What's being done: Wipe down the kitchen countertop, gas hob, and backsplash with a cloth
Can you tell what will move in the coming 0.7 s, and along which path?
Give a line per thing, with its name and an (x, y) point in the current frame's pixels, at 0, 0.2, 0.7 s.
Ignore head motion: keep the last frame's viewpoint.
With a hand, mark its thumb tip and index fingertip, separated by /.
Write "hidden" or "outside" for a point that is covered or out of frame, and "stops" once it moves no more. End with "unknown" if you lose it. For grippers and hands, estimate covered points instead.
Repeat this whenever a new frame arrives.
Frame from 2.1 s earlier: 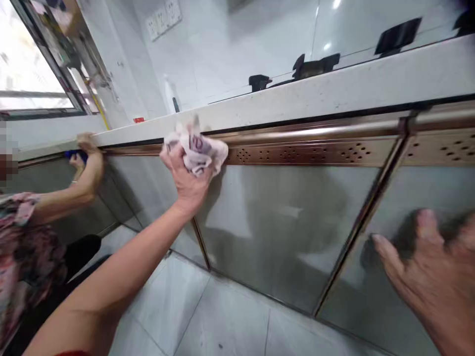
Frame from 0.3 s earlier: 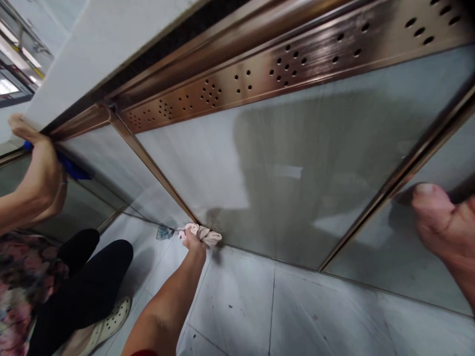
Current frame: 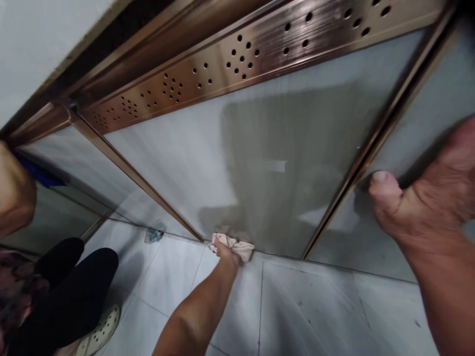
pale pink cleaning cloth: (234, 246) (281, 254) (225, 225)
left hand: (223, 227)/(234, 233) (272, 233)/(290, 242) (208, 203)/(217, 213)

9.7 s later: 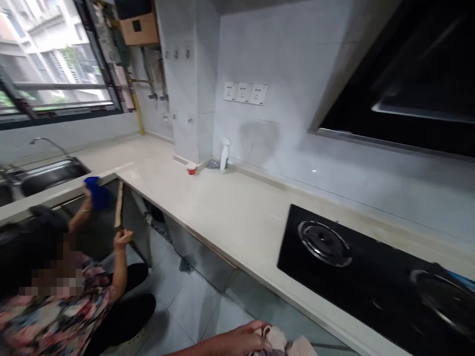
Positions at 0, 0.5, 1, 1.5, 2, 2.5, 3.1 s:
pale pink cleaning cloth: (286, 344) (337, 275) (294, 238) (266, 232) (279, 212) (239, 194) (292, 206)
left hand: outside/(274, 333) (325, 269)/(321, 262) (287, 234)/(283, 233) (228, 227)/(233, 221) (218, 219)/(221, 212) stops

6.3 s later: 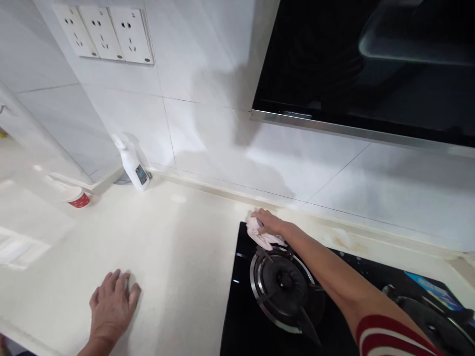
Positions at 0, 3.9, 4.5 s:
pale pink cleaning cloth: (262, 232) outside (193, 342)
right hand: (259, 231)/(252, 219) outside outside/(167, 341)

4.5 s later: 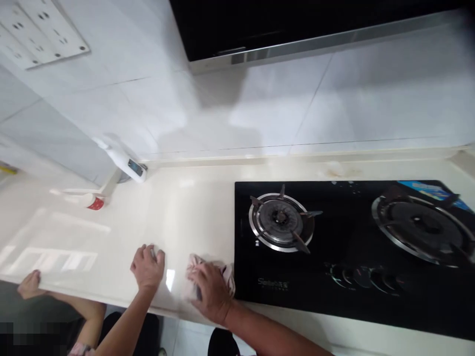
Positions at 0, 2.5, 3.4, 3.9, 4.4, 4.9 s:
pale pink cleaning cloth: (209, 277) (213, 212) (205, 268) (143, 276) (151, 290) (155, 300)
left hand: (158, 252)/(153, 247) (221, 220)/(220, 208) (210, 288)/(212, 269) (148, 288)/(146, 271) (140, 319)/(142, 295) (151, 334)/(151, 314)
right hand: (186, 299)/(189, 280) (254, 271)/(258, 256) (255, 270)/(259, 256) (223, 278)/(223, 261) (134, 332)/(128, 296) (156, 319)/(146, 312)

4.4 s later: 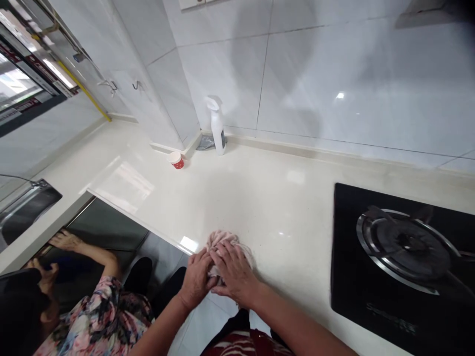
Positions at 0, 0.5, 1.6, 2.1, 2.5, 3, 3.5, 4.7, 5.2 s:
pale pink cleaning cloth: (226, 253) (231, 264) outside (353, 323) outside outside outside outside hidden
left hand: (213, 274)/(216, 254) (225, 292)/(226, 275) outside (341, 344)/(355, 330) outside outside outside outside outside
right hand: (211, 283)/(211, 250) (232, 281)/(225, 272) outside (349, 352)/(349, 317) outside outside outside outside unknown

